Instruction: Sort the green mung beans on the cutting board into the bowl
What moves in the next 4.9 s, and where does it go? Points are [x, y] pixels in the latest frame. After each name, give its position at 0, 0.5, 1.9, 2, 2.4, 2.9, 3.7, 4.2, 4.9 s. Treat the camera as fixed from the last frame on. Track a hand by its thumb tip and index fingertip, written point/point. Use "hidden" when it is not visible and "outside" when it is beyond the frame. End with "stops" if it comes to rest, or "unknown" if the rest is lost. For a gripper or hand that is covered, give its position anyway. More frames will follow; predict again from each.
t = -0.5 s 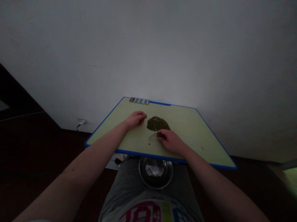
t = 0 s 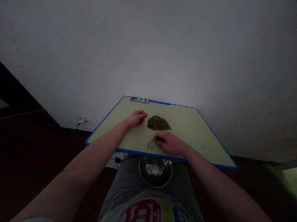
clear plastic protractor scraper: [153, 144] [159, 147] [161, 148] [161, 149] [165, 150] [179, 131] [170, 126] [172, 127] [173, 132]
right hand: [159, 143]/[156, 143] [166, 147]/[162, 147] [168, 148]/[165, 148] [168, 149]/[165, 148] [171, 150]/[168, 150] [184, 134]/[182, 133] [174, 128]/[172, 127] [176, 131]/[175, 130] [177, 135]/[175, 134]

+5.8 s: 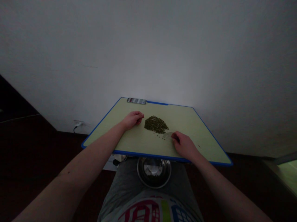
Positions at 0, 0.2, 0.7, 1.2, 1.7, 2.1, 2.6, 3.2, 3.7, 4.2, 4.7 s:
clear plastic protractor scraper: [170, 136] [169, 137] [169, 142] [166, 142] [165, 151] [171, 144] [163, 142] [165, 151] [165, 133] [161, 146] [164, 151]
right hand: [174, 140]/[172, 139] [174, 141]/[172, 140] [176, 145]/[174, 145] [172, 145]/[169, 144] [172, 153]/[169, 152] [178, 146]/[175, 146] [169, 144]/[167, 143] [172, 153]/[169, 153] [170, 137]/[168, 136] [168, 148]/[166, 148] [171, 153]/[168, 153]

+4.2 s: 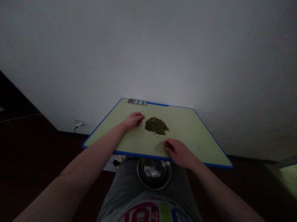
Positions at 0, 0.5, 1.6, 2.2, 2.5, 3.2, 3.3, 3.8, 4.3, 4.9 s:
clear plastic protractor scraper: [161, 147] [164, 152] [159, 147] [163, 152] [164, 137] [156, 139] [156, 140] [158, 149] [164, 147] [172, 134]
right hand: [168, 149]/[166, 149] [171, 154]/[168, 154] [166, 149]/[163, 149] [170, 154]/[168, 154] [169, 141]/[167, 140] [163, 141]/[160, 140] [162, 142]/[159, 141] [165, 152]/[162, 151] [171, 149]/[169, 149] [178, 138]/[174, 135]

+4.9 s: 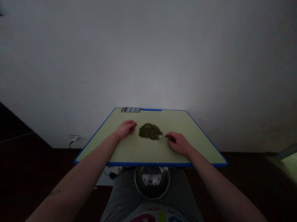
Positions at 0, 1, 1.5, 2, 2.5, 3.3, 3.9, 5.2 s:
clear plastic protractor scraper: [164, 139] [161, 140] [158, 151] [157, 155] [157, 156] [162, 138] [159, 138] [158, 140]
right hand: [170, 142]/[166, 139] [166, 142]/[162, 139] [165, 153]/[158, 146] [164, 156]/[157, 149] [164, 158]/[156, 151] [167, 141]/[163, 136] [163, 140]/[159, 133] [164, 144]/[159, 138]

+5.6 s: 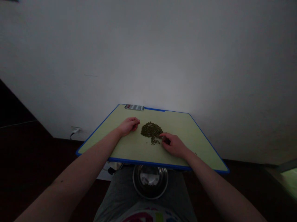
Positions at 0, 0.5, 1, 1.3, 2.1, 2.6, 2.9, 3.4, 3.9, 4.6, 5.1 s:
clear plastic protractor scraper: [158, 139] [154, 140] [151, 140] [151, 142] [158, 149] [156, 155] [156, 157] [161, 146] [154, 144] [153, 150] [154, 156]
right hand: [164, 143]/[159, 137] [161, 142]/[155, 136] [158, 141]/[152, 135] [158, 144]/[152, 138] [165, 151]/[159, 145] [164, 157]/[157, 150] [164, 159]/[157, 152] [167, 149]/[163, 142] [160, 147]/[156, 140] [160, 152]/[154, 146] [161, 158]/[154, 151]

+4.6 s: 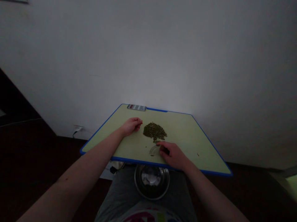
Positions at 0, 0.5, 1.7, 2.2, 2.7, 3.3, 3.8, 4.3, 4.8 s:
clear plastic protractor scraper: [155, 150] [157, 157] [152, 142] [149, 151] [154, 154] [157, 157] [158, 158] [169, 144] [166, 139]
right hand: [163, 153]/[156, 146] [164, 158]/[157, 151] [158, 144]/[153, 138] [155, 151]/[149, 146] [162, 156]/[155, 150] [164, 158]/[158, 151] [165, 159]/[158, 152] [174, 147]/[169, 142] [172, 143]/[167, 138]

